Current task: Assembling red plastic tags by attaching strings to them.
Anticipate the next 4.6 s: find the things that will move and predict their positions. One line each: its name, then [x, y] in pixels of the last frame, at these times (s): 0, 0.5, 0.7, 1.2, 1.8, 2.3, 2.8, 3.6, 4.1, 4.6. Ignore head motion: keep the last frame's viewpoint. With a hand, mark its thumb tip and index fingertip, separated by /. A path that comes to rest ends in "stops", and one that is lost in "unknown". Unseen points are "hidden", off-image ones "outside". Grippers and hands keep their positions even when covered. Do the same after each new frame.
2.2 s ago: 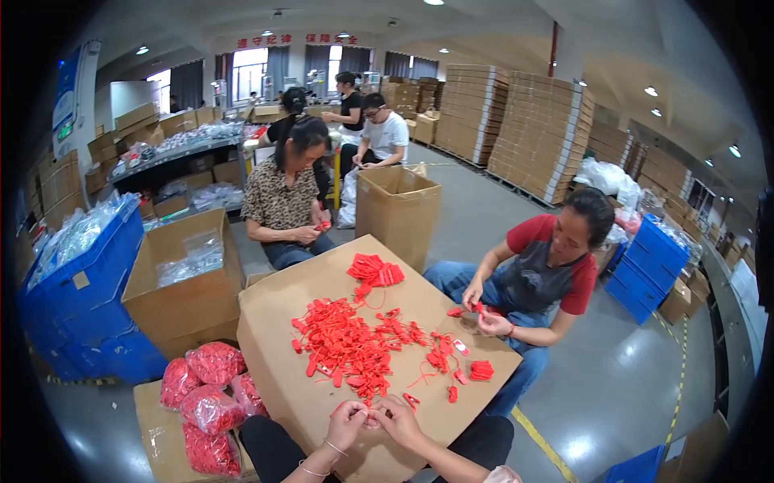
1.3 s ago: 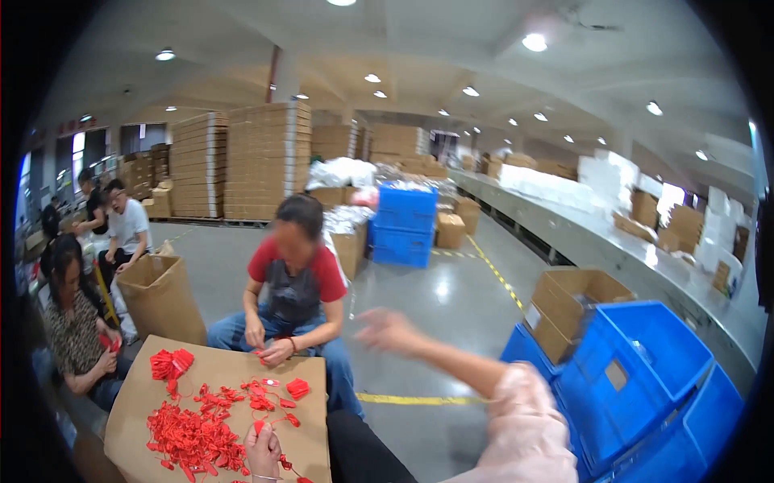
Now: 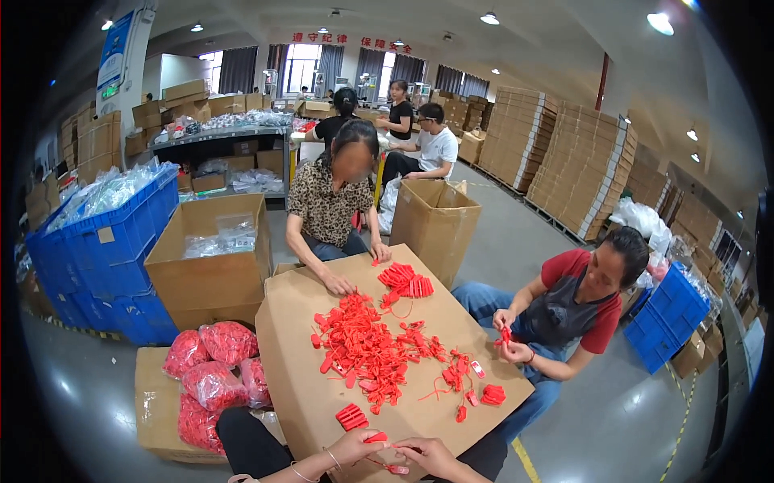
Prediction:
red plastic tag set with string: [380, 447] [386, 460] [385, 462] [378, 453] [382, 468] [391, 473] [375, 452] [391, 457] [392, 461] [389, 463]
left hand: [388, 445]/[387, 447] [377, 450]/[374, 446] [373, 455]/[369, 452] [373, 441]/[372, 448] [388, 462]/[392, 465] [393, 469]/[396, 472] [372, 441]/[377, 447] [386, 445]/[388, 448] [392, 452]/[392, 450] [388, 454]/[389, 454]
right hand: [402, 450]/[396, 446] [416, 461]/[413, 457] [421, 459]/[419, 455] [410, 463]/[410, 460] [398, 460]/[396, 455] [405, 454]/[400, 456] [385, 451]/[380, 450] [395, 454]/[397, 448] [398, 452]/[400, 448] [395, 456]/[393, 453]

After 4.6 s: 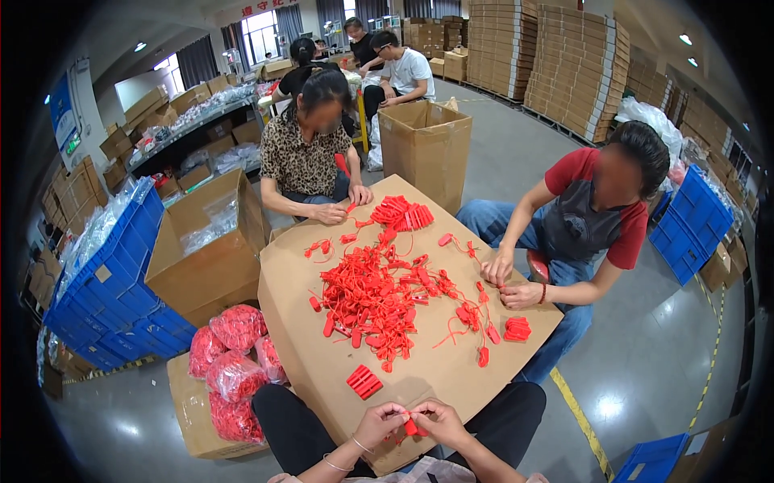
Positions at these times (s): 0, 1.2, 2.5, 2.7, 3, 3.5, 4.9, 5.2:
red plastic tag set with string: [409, 426] [403, 432] [407, 430] [407, 424] [411, 422] [410, 427] [410, 415] [407, 411]
left hand: [406, 417]/[407, 416] [404, 417]/[406, 423] [395, 426]/[398, 426] [388, 424]/[397, 413] [392, 423]/[397, 411] [388, 413]/[396, 414] [411, 415]/[410, 404] [398, 409]/[400, 402]
right hand: [414, 418]/[411, 414] [414, 412]/[412, 410] [424, 430]/[424, 425] [433, 420]/[436, 417] [434, 415]/[438, 412] [433, 418]/[426, 417] [420, 409]/[417, 403] [405, 429]/[397, 414]

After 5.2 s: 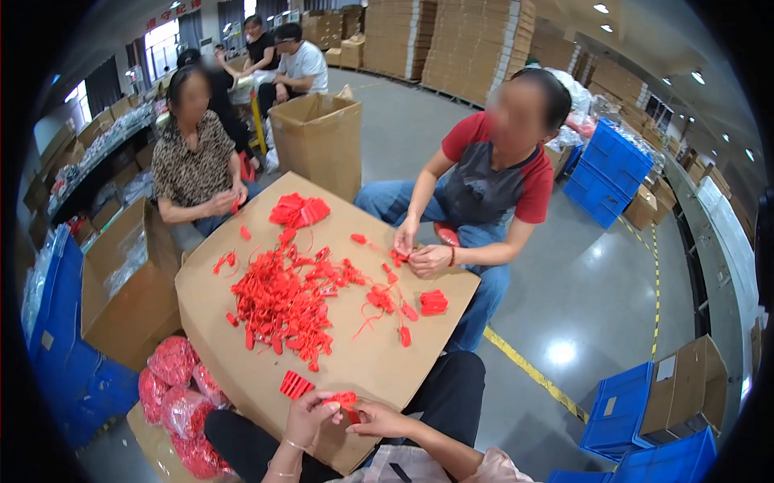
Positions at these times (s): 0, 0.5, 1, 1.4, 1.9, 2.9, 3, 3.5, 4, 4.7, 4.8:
red plastic tag set with string: [346, 405] [325, 399] [328, 412] [344, 424] [341, 421] [369, 423] [366, 416] [297, 75] hidden hidden hidden
red string with plastic tag and clips: [393, 325] [393, 325] [393, 325] [393, 325] [393, 325] [393, 325] [393, 325] [393, 325] [393, 325] [383, 322] [369, 338]
left hand: [335, 405]/[336, 397] [302, 399]/[307, 390] [302, 408]/[310, 401] [333, 426]/[337, 424] [332, 420]/[335, 420] [302, 389]/[291, 379] [312, 384]/[294, 370] [319, 382]/[296, 367] [290, 377]/[291, 376] [274, 385]/[274, 382] [273, 387]/[273, 384]
right hand: [351, 423]/[339, 410] [361, 430]/[356, 424] [365, 432]/[358, 419] [348, 406]/[345, 401] [344, 414]/[344, 411] [377, 410]/[371, 419] [375, 405]/[367, 414] [296, 146]/[292, 149] [360, 406]/[353, 407] [342, 360]/[345, 354] [334, 385]/[338, 379]

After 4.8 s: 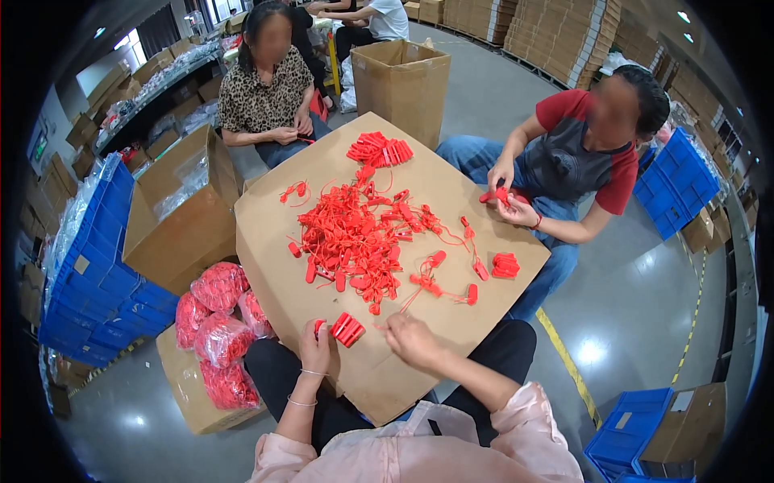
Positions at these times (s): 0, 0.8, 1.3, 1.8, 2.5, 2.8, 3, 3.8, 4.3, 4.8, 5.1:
red string with plastic tag and clips: [435, 290] [433, 325] [431, 325] [431, 323] [435, 323] [436, 323] [437, 322] [443, 326] [440, 320] [407, 361] [399, 373]
flat red plastic tag piece: [318, 326] [380, 352] [388, 362] [390, 365] [389, 365] [395, 367] [393, 366] [406, 371] [414, 332] [419, 329] [411, 342]
left hand: [323, 327]/[323, 324] [380, 357]/[385, 346] [389, 368]/[391, 350] [397, 371]/[400, 351] [395, 368]/[400, 347] [395, 368]/[404, 344] [393, 371]/[403, 348] [401, 358]/[406, 340] [409, 354]/[410, 345] [396, 349]/[398, 352] [389, 345]/[395, 351]
right hand: [389, 333]/[394, 328] [402, 364]/[404, 361] [404, 365]/[404, 359] [404, 367]/[403, 362] [405, 372]/[402, 363] [405, 374]/[405, 367] [404, 378]/[406, 372] [416, 352]/[414, 352] [436, 333]/[428, 332] [451, 316]/[446, 317] [430, 329]/[431, 328]

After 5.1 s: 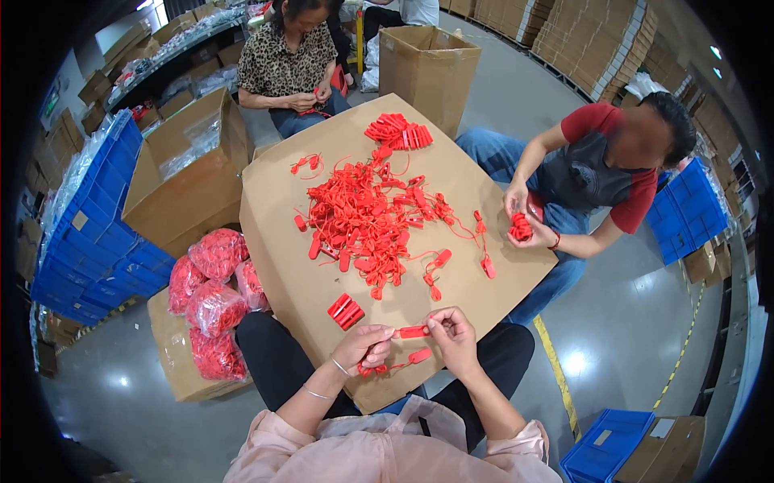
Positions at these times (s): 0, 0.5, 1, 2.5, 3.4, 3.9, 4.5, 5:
red string with plastic tag and clips: [397, 363] [390, 370] [389, 375] [398, 377] [383, 380] [375, 382] [413, 358] [412, 361]
flat red plastic tag piece: [412, 332] [406, 360] [409, 372] hidden [409, 372] [385, 380] [385, 377] [387, 389]
left hand: [389, 332]/[395, 339] [401, 341]/[406, 344] [407, 366]/[411, 364] [410, 342]/[410, 347] [408, 363]/[410, 361] [385, 366]/[383, 368] [386, 366]/[386, 366] [391, 375]/[391, 380]
right hand: [433, 321]/[434, 320] [410, 347]/[405, 342] [420, 344]/[416, 342] [420, 360]/[423, 353] [416, 361]/[414, 361] [393, 369]/[392, 364] [397, 368]/[394, 364] [392, 361]/[389, 359]

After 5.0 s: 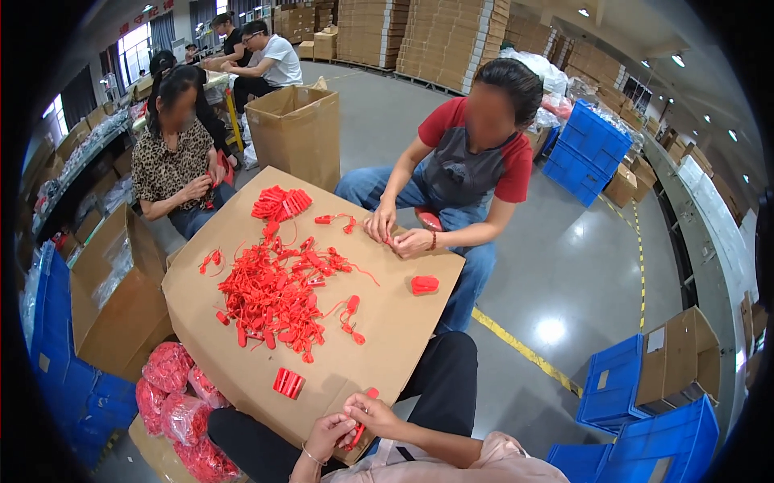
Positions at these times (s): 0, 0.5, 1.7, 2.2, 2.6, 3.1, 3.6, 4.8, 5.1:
red string with plastic tag and clips: [364, 405] [359, 405] [353, 416] [354, 406] [358, 404] [363, 409] [346, 405] [354, 428] [357, 428]
flat red plastic tag piece: [354, 437] [343, 429] [362, 385] [362, 383] [349, 389] [350, 400] [332, 392] [342, 422] [346, 422]
left hand: [351, 423]/[353, 428] [328, 413]/[331, 417] [341, 423]/[347, 416] [342, 402]/[346, 401] [347, 393]/[344, 387] [353, 403]/[350, 393] [329, 395]/[331, 388] [348, 426]/[343, 423] [355, 425]/[354, 421]
right hand: [346, 412]/[344, 411] [355, 423]/[349, 422] [372, 384]/[368, 382] [369, 385]/[364, 381] [363, 393]/[357, 385] [361, 400]/[355, 392] [360, 421]/[353, 411] [357, 420]/[359, 414] [360, 411]/[361, 409]

